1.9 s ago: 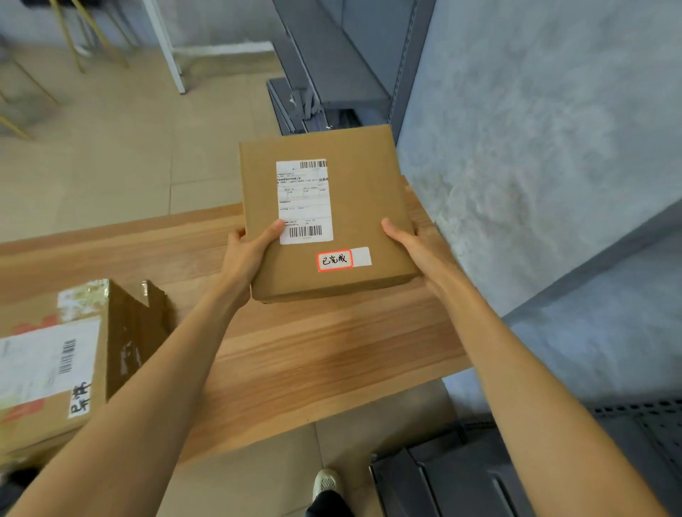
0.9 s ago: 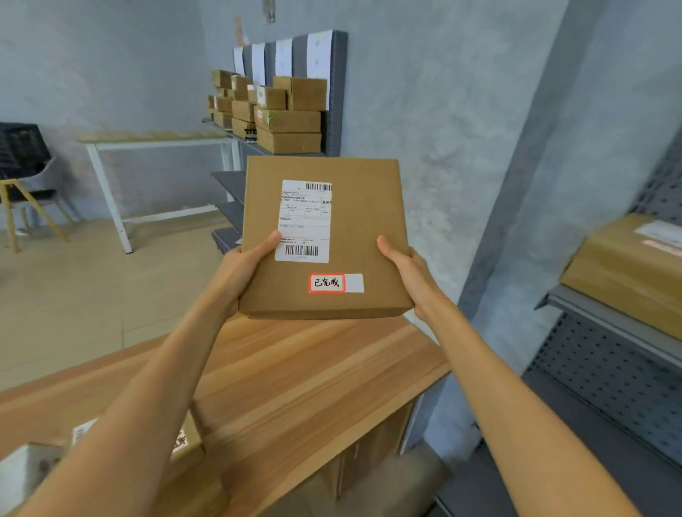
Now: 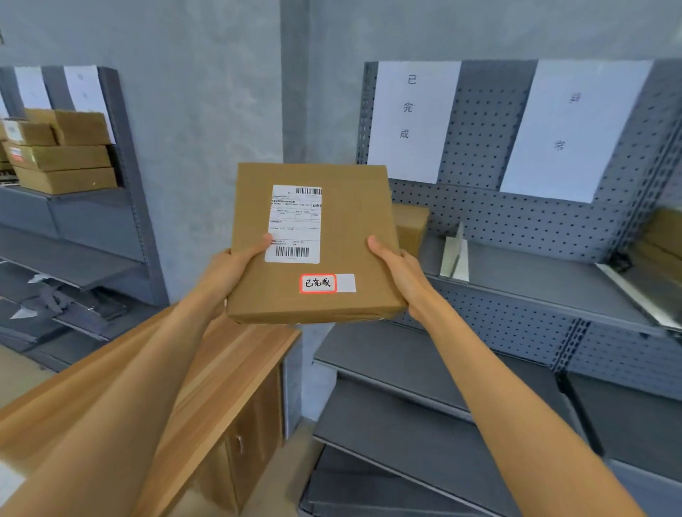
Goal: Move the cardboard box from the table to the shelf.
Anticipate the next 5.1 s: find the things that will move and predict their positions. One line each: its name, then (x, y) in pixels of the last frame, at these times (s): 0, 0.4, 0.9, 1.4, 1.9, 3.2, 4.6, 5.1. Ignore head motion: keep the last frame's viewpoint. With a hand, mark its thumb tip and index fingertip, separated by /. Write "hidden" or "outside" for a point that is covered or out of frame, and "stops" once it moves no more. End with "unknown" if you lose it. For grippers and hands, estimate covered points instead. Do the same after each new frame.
large flat cardboard box with red-bordered sticker: (314, 242) (586, 300) outside outside (607, 227) (380, 157) (375, 178) (372, 170)
left hand: (274, 236)/(269, 248) (444, 258)/(428, 267) outside outside/(649, 264) (481, 199)/(471, 211) (358, 152)/(353, 166) (352, 165)/(345, 173) (315, 155)/(312, 134)
right hand: (368, 237)/(376, 249) (572, 271)/(550, 287) outside outside (601, 208)/(581, 230) (417, 155)/(426, 178) (413, 174)/(426, 183) (369, 158)/(373, 139)

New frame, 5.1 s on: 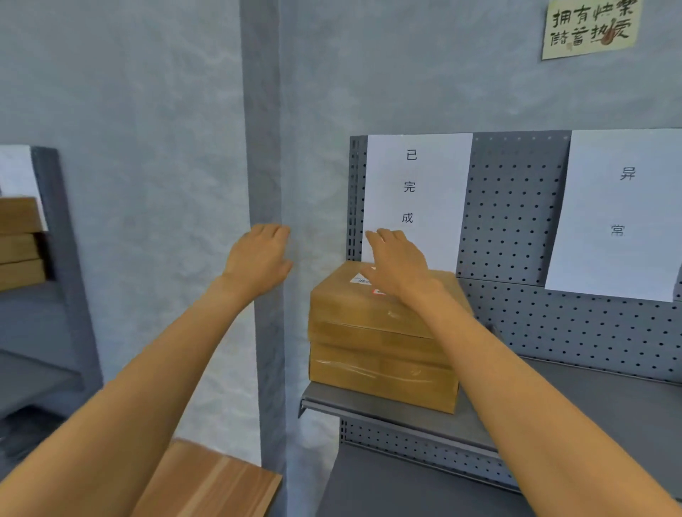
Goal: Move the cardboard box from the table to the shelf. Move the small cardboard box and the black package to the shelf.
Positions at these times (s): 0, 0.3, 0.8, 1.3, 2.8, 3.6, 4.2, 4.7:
left hand: (289, 259)/(283, 229) (198, 287)/(185, 247) outside unknown
right hand: (366, 260)/(369, 232) (269, 276)/(274, 237) outside outside outside outside outside outside

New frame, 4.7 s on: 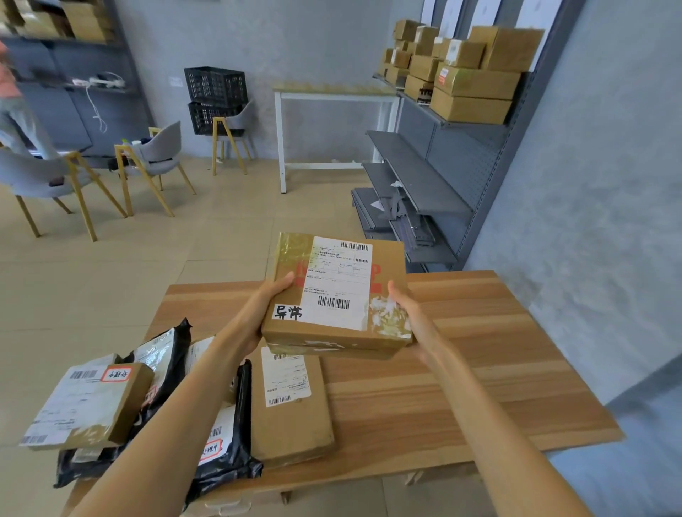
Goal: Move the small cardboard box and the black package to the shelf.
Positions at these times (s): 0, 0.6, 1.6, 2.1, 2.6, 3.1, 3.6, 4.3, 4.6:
taped cardboard box with red print: (338, 294) (429, 278) hidden hidden hidden hidden hidden hidden hidden
left hand: (296, 278)/(307, 291) (386, 245)/(394, 256) unknown
right hand: (380, 280)/(376, 294) (494, 269)/(476, 276) unknown

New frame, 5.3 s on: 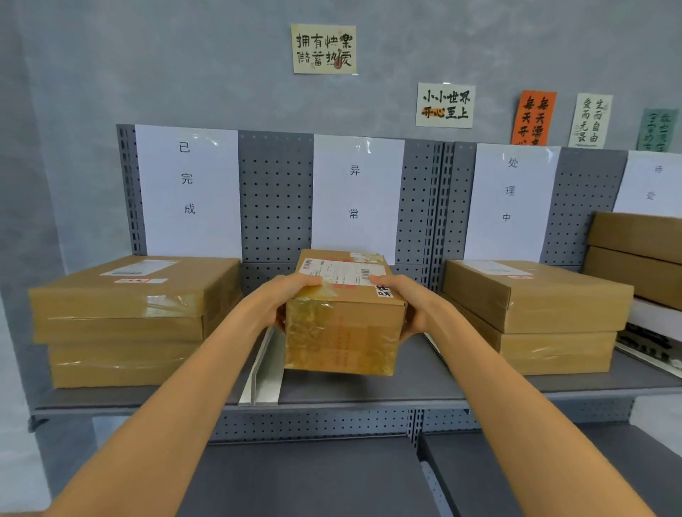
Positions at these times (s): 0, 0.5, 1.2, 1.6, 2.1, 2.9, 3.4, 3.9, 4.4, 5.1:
taped cardboard box with red print: (343, 310) (340, 309) (339, 316) (338, 316) (324, 347) (324, 347) (324, 347) hidden hidden hidden
left hand: (324, 278)/(315, 286) (315, 286)/(309, 295) (314, 295)/(310, 301) (311, 283)/(294, 288) (296, 294)/(287, 270) (140, 382)/(133, 347) outside unknown
right hand: (366, 282)/(371, 292) (351, 289)/(358, 298) (350, 296)/(358, 305) (353, 279)/(372, 286) (349, 294)/(356, 261) (238, 356)/(236, 295) outside unknown

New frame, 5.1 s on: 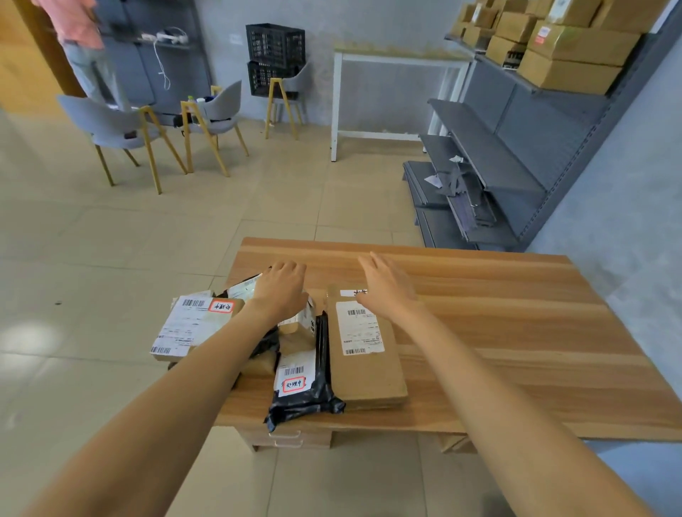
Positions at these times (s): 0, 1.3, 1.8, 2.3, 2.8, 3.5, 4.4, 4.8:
small cardboard box with torn label: (297, 323) (300, 311) (308, 317) (313, 306) (337, 278) (347, 257) (366, 223) (413, 215)
left hand: (304, 288)/(301, 266) (315, 303)/(277, 293) (325, 315)/(291, 290) (328, 301)/(304, 282) (338, 270)/(351, 255) (339, 235)/(340, 253) (359, 192)/(364, 213) (408, 180)/(411, 203)
right hand: (360, 292)/(361, 252) (333, 298)/(335, 271) (340, 307)/(342, 277) (357, 305)/(359, 276) (347, 258)/(345, 254) (363, 235)/(356, 252) (428, 236)/(435, 202) (485, 226)/(505, 188)

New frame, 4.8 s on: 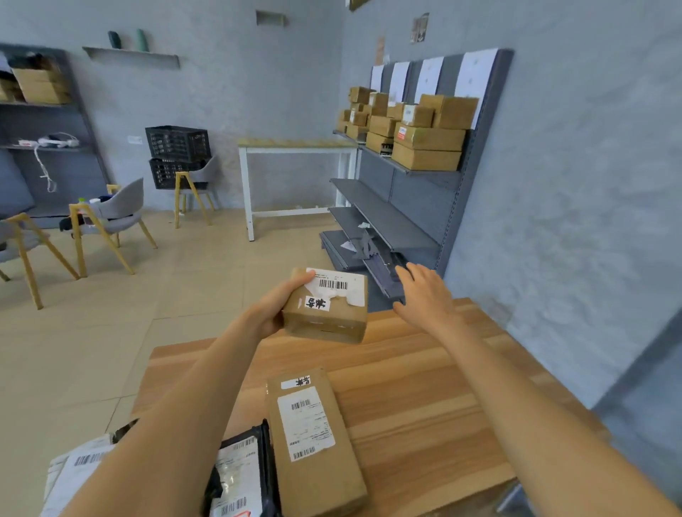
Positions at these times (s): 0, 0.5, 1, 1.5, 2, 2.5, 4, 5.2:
small cardboard box with torn label: (326, 305) (435, 350) outside hidden hidden hidden hidden hidden
left hand: (315, 273)/(323, 291) (433, 307)/(438, 326) outside unknown
right hand: (392, 300)/(399, 263) (538, 370)/(565, 321) outside unknown

